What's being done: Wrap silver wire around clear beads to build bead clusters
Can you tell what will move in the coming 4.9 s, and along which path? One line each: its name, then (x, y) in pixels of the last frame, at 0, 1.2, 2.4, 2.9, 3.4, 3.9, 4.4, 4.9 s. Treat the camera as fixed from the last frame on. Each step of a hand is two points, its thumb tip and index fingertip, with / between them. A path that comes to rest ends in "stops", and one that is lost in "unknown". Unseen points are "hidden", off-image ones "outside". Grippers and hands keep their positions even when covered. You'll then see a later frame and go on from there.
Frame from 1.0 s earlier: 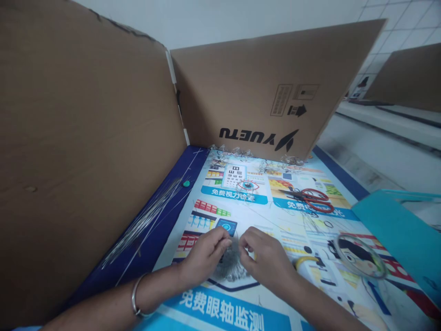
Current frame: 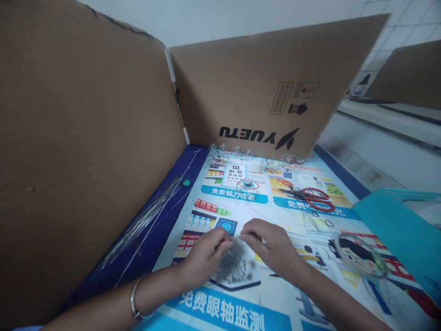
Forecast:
clear bead and silver wire cluster: (232, 262) (229, 271) (227, 267) (227, 266) (227, 266) (227, 267) (227, 268) (230, 266)
right hand: (241, 233)/(242, 240) (242, 260)/(233, 261) (238, 289)/(233, 280) (238, 292)/(233, 282) (239, 288)/(234, 279) (238, 293)/(234, 281) (240, 270)/(232, 271) (235, 241)/(233, 245)

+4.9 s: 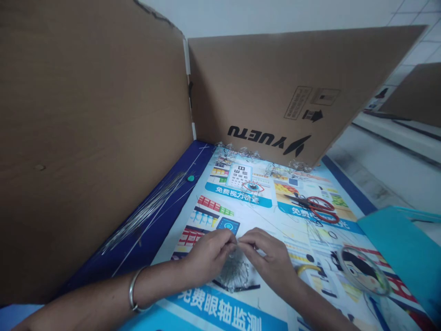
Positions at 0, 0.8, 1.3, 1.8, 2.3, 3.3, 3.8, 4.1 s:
clear bead and silver wire cluster: (234, 268) (231, 267) (232, 258) (230, 260) (232, 258) stops
yellow-handled pliers: (301, 269) (301, 269) (293, 278) (291, 277) (251, 261) (254, 255) (257, 256) (258, 258)
left hand: (232, 244)/(232, 252) (231, 243)/(230, 251) (226, 234)/(226, 242) (225, 234)/(223, 242) (228, 234)/(227, 240) (227, 235)/(228, 242) stops
right hand: (241, 242)/(238, 246) (291, 284)/(283, 254) (302, 296)/(294, 267) (295, 283)/(287, 267) (255, 269)/(248, 255) (262, 260)/(251, 247) (263, 258)/(251, 248) (263, 260)/(252, 251)

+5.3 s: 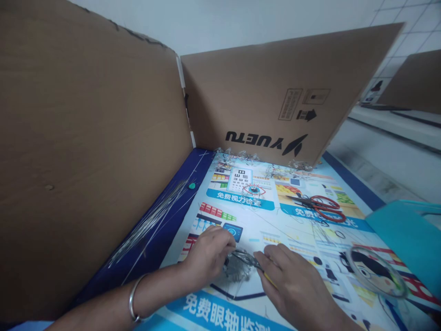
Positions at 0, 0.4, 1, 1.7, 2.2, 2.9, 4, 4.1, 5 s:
yellow-handled pliers: (256, 264) (257, 265) (265, 263) (260, 266) (260, 267) (260, 266) (294, 263) stops
left hand: (229, 244)/(232, 254) (230, 247)/(234, 256) (231, 246)/(232, 257) (232, 249)/(234, 259) (232, 251)/(234, 260) (232, 251)/(235, 260) (229, 246)/(231, 252) (229, 246)/(231, 251) (240, 254)/(243, 260)
right hand: (265, 266)/(256, 258) (266, 268)/(257, 263) (276, 265)/(266, 259) (265, 268)/(257, 265) (265, 269)/(258, 268) (265, 268)/(260, 272) (256, 272)/(249, 259) (251, 268)/(244, 259) (248, 262)/(249, 270)

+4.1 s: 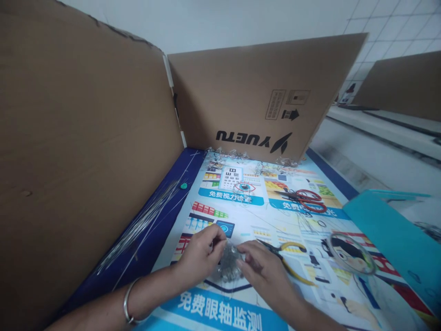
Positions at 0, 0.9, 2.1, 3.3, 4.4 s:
clear bead and silver wire cluster: (228, 261) (227, 267) (228, 269) (229, 269) (231, 273)
yellow-handled pliers: (280, 252) (280, 252) (280, 252) (260, 263) (259, 265)
left hand: (222, 241)/(223, 246) (232, 248)/(235, 254) (229, 247)/(230, 255) (224, 249)/(229, 255) (226, 255)/(230, 263)
right hand: (243, 260)/(236, 253) (240, 256)/(241, 263) (240, 260)/(238, 260) (260, 271)/(257, 259) (261, 270)/(255, 263)

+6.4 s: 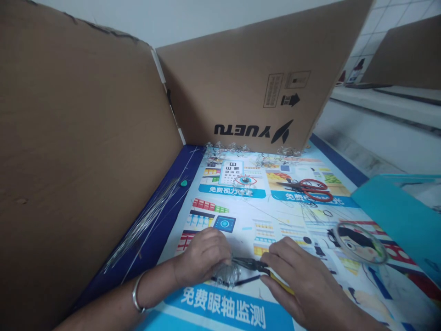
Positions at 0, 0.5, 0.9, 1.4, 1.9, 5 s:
clear bead and silver wire cluster: (227, 272) (227, 271) (227, 273) (227, 273) (227, 274) (224, 259)
yellow-handled pliers: (263, 268) (263, 268) (263, 268) (263, 268) (263, 268) (303, 244)
left hand: (229, 259)/(231, 264) (228, 261)/(232, 265) (228, 258)/(231, 263) (230, 260)/(231, 264) (231, 261)/(233, 264) (217, 241)/(223, 242)

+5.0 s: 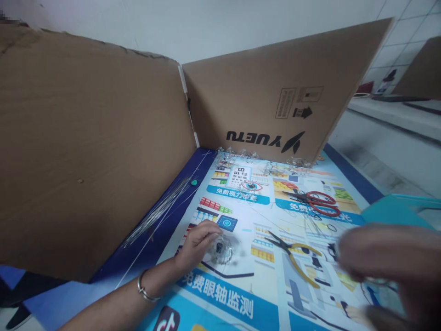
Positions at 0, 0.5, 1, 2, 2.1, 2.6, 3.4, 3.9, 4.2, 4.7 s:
clear bead and silver wire cluster: (221, 249) (223, 248) (223, 248) (238, 248) stops
left hand: (217, 233)/(222, 235) (218, 234)/(223, 235) (220, 235)/(228, 234) (230, 222)/(233, 226) (232, 224)/(233, 230) (220, 220)/(222, 223) (219, 272)/(230, 235) (218, 257)/(229, 232) (221, 252)/(230, 242) (220, 245)/(226, 248)

